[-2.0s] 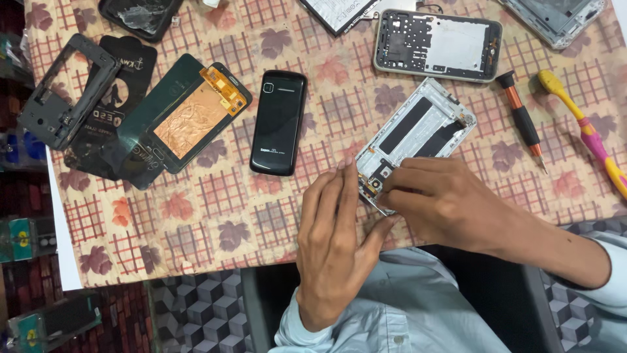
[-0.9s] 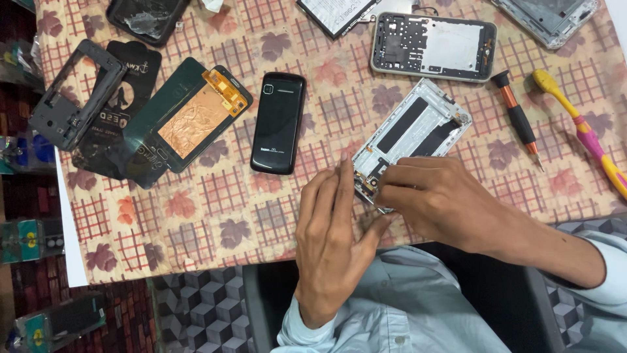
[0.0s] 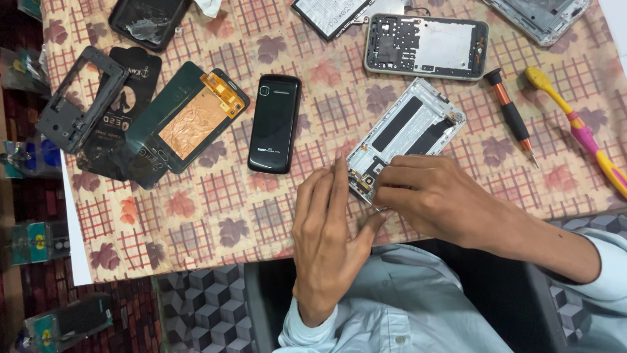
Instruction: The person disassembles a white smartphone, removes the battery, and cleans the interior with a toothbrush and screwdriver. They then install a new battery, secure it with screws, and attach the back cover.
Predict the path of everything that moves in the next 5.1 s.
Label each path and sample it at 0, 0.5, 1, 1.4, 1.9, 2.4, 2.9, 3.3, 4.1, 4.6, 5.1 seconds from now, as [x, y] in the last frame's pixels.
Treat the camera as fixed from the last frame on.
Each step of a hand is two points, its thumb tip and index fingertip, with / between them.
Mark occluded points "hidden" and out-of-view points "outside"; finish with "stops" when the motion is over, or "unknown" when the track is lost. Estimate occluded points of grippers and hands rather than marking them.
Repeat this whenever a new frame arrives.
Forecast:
left hand: [384, 216]/[340, 156] [382, 216]/[339, 157] [373, 216]/[337, 156] [375, 215]/[336, 155] [371, 216]/[335, 156] [376, 216]/[335, 156] [373, 215]/[336, 158] [372, 214]/[338, 158] [373, 217]/[337, 154] [378, 217]/[335, 154] [384, 218]/[337, 153]
right hand: [394, 216]/[384, 198] [393, 207]/[382, 194] [398, 221]/[380, 202] [393, 222]/[378, 201] [395, 213]/[380, 201] [383, 206]/[372, 193] [375, 203]/[368, 191] [378, 205]/[370, 197] [376, 203]/[371, 193] [381, 202]/[371, 192] [433, 198]/[433, 194]

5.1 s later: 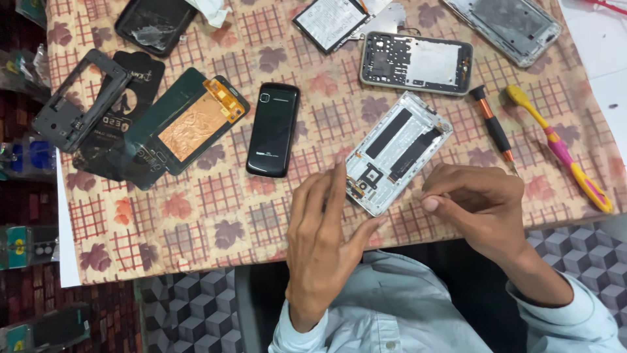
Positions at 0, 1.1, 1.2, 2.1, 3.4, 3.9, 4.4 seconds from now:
left hand: [380, 222]/[337, 158] [392, 288]/[399, 285] [373, 255]/[366, 255] [347, 201]/[341, 166] [352, 202]/[341, 166] [351, 196]/[340, 160] [351, 196]/[339, 162]
right hand: [426, 203]/[426, 200] [391, 305]/[406, 304] [394, 277]/[400, 269] [386, 215]/[373, 204] [373, 210]/[371, 200] [376, 209]/[372, 201] [376, 204]/[370, 197]

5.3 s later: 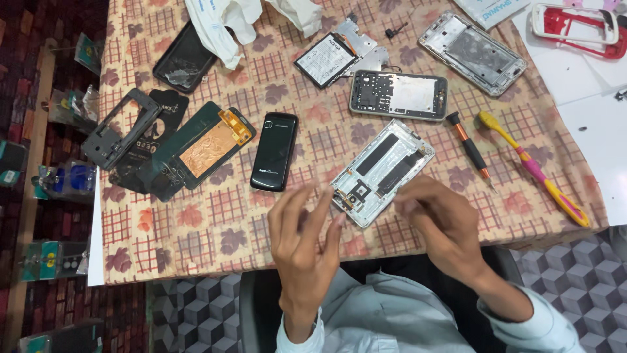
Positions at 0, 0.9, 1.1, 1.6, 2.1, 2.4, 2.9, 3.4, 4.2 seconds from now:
yellow and pink toothbrush: [533, 167] [533, 167] [528, 157] [506, 196] [413, 244] [397, 241] [397, 245] [410, 232] [421, 227]
left hand: [338, 217]/[329, 190] [347, 261]/[339, 262] [320, 235]/[312, 216] [361, 236]/[319, 187] [355, 232]/[319, 186] [356, 233]/[313, 178] [356, 239]/[312, 178] [362, 236]/[310, 178] [360, 236]/[317, 179]
right hand: [408, 212]/[399, 198] [537, 171]/[537, 165] [534, 161]/[544, 142] [510, 199]/[503, 174] [434, 265]/[396, 233] [422, 264]/[382, 232] [430, 261]/[383, 238] [438, 241]/[388, 224] [449, 232]/[408, 220]

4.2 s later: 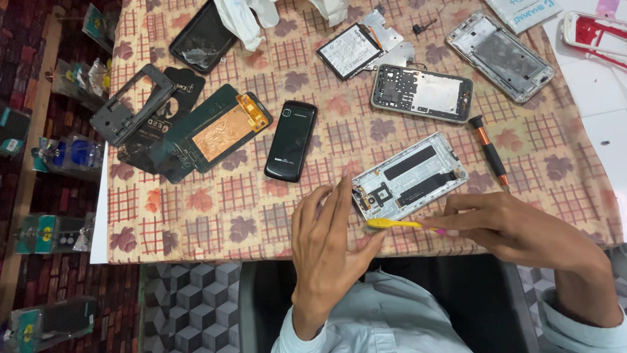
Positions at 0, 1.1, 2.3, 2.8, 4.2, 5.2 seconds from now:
white smartphone chassis: [408, 179] [417, 179] [420, 181] [420, 181] [412, 183] [413, 184]
yellow and pink toothbrush: [441, 229] [434, 225] [557, 158] stops
black and orange screwdriver: [491, 154] [491, 154] [499, 154] [536, 165] [428, 193] [419, 196]
left hand: [381, 233]/[344, 172] [380, 233]/[356, 180] [383, 237]/[361, 183] [383, 239]/[359, 179] [380, 236]/[359, 176] [381, 237]/[354, 178]
right hand: [468, 237]/[426, 222] [464, 235]/[416, 220] [501, 180]/[502, 146] [517, 199]/[506, 184] [418, 211]/[414, 198] [409, 215]/[407, 205]

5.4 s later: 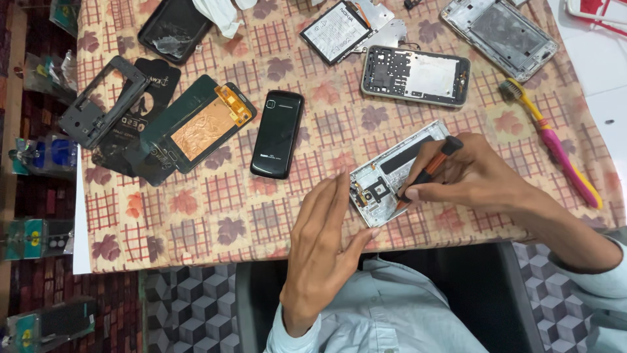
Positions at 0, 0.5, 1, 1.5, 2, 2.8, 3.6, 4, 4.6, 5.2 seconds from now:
black and orange screwdriver: [426, 175] [423, 172] [425, 211] [422, 257] [431, 242] [424, 243] [423, 242] [423, 243] [417, 236] [415, 232]
right hand: [412, 197]/[408, 188] [408, 195]/[406, 186] [402, 225]/[411, 213] [395, 246]/[415, 247] [406, 240]/[419, 237] [404, 241]/[412, 237] [397, 237]/[409, 233] [400, 240]/[413, 240] [394, 235]/[410, 237] [392, 230]/[401, 231]

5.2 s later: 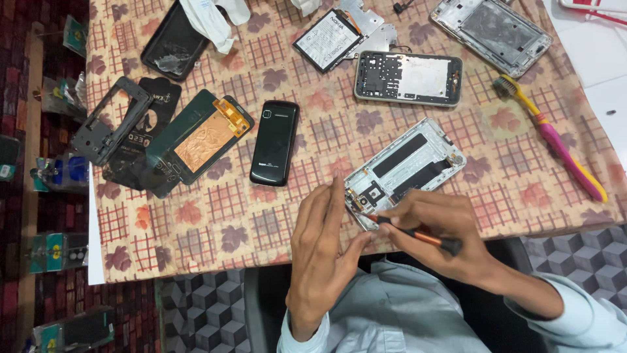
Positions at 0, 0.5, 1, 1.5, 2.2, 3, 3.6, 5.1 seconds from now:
white smartphone chassis: [404, 174] [400, 174] [401, 174] [404, 177] [408, 182] [412, 181] [413, 181] [421, 188]
black and orange screwdriver: [411, 232] [399, 221] [402, 225] [433, 249] [508, 218] [502, 194] [497, 189] [507, 195]
left hand: [367, 234]/[336, 172] [364, 237]/[331, 170] [364, 236]/[327, 169] [372, 238]/[333, 168] [370, 237]/[344, 176] [375, 227]/[359, 167] [374, 226]/[371, 177] [370, 228]/[377, 183]
right hand: [389, 231]/[398, 231] [378, 220]/[389, 223] [379, 224]/[390, 225] [410, 250]/[423, 246] [493, 231]/[494, 214] [492, 207]/[485, 190] [491, 194]/[488, 185] [500, 201]/[496, 189]

